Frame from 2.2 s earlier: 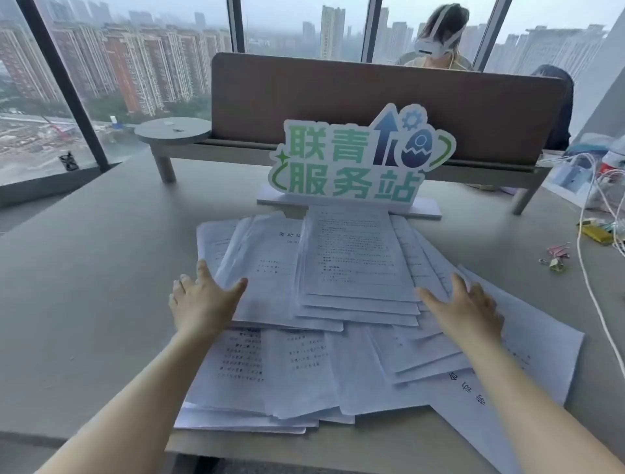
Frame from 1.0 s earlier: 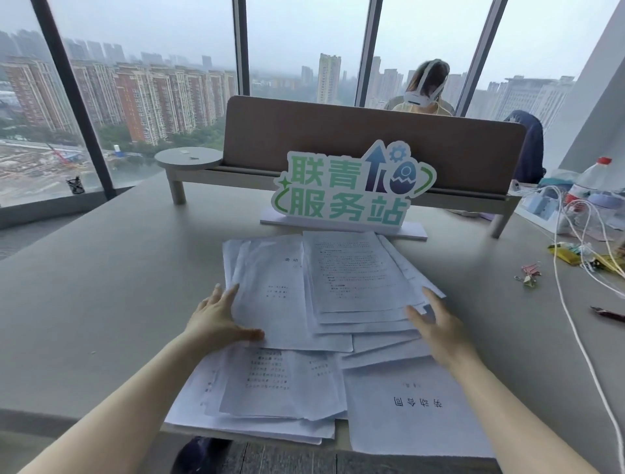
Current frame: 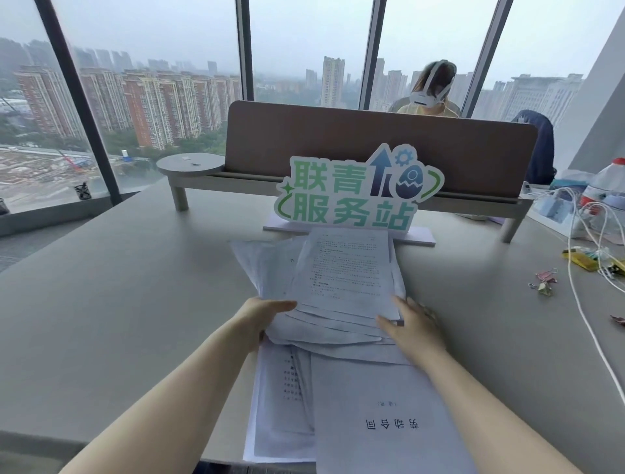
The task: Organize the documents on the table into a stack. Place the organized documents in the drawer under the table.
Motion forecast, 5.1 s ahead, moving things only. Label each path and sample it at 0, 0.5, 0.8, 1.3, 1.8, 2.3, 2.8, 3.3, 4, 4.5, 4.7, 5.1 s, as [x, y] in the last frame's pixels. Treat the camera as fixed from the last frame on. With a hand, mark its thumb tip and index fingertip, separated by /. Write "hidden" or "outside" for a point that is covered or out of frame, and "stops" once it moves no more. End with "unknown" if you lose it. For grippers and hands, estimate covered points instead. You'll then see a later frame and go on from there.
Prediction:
stack of white printed documents: [337, 342] [332, 345] [333, 335] [324, 302] [343, 130] [340, 224] [343, 241] [323, 249] [310, 298] [313, 301] [314, 266] [306, 282]
left hand: [302, 309]/[291, 309] [289, 319]/[279, 317] [294, 321]/[294, 304] [287, 303]/[279, 276] [291, 186]/[281, 178] [301, 221]/[280, 201] [315, 254]/[311, 244] [295, 213]/[289, 217] [308, 261]/[302, 209] [241, 266]/[235, 263] [244, 248]/[236, 251] [249, 238]/[228, 193]
right hand: [378, 315]/[393, 295] [370, 320]/[388, 295] [368, 310]/[381, 284] [365, 300]/[368, 290] [397, 197]/[403, 171] [393, 220]/[408, 197] [372, 251]/[369, 238] [407, 216]/[420, 175] [374, 301]/[377, 288] [373, 304]/[374, 294] [375, 283]/[378, 276] [387, 253]/[392, 221]

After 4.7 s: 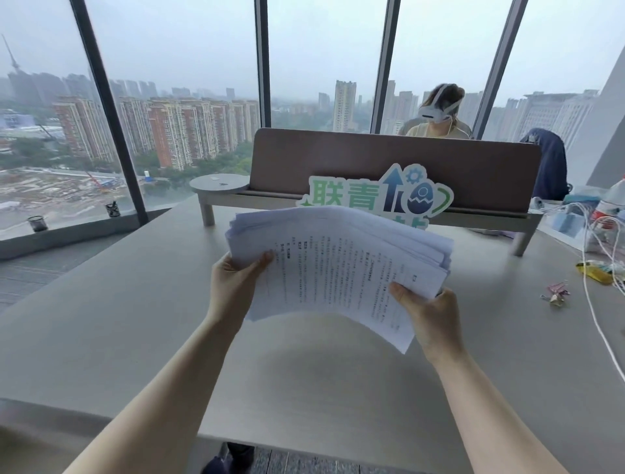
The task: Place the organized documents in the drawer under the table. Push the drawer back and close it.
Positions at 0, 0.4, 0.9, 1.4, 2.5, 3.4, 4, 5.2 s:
stack of white printed documents: [334, 272] [327, 286] [335, 290] [332, 298] outside outside outside outside
beige cabinet drawer: [39, 440] [39, 440] [39, 440] [39, 440] [39, 440] [39, 440] [39, 440] outside
left hand: [273, 255]/[266, 258] [277, 247]/[260, 208] [272, 254]/[266, 239] [283, 305]/[280, 297] outside outside outside outside
right hand: [389, 287]/[391, 281] [399, 260]/[403, 232] [411, 256]/[418, 230] [381, 329]/[380, 317] [11, 454]/outside outside outside outside

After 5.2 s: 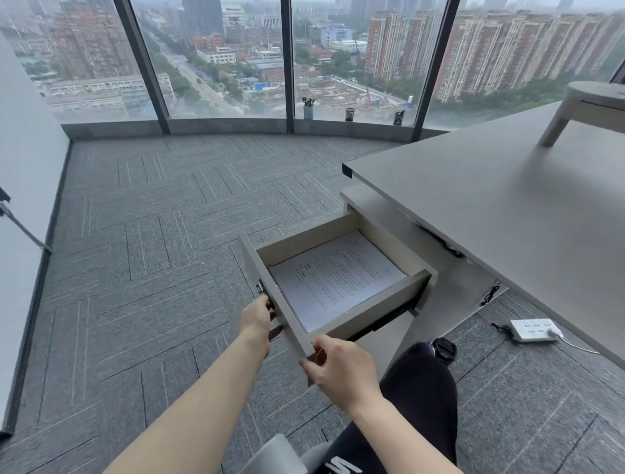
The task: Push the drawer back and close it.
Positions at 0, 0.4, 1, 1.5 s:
beige cabinet drawer: [330, 283] [340, 273] [360, 260] [371, 256]
left hand: [269, 300]/[281, 299] [298, 285]/[308, 285] [350, 263]/[357, 262] [376, 246]/[378, 245]
right hand: [298, 355]/[312, 354] [337, 332]/[344, 336] [390, 299]/[397, 309] [416, 282]/[446, 281]

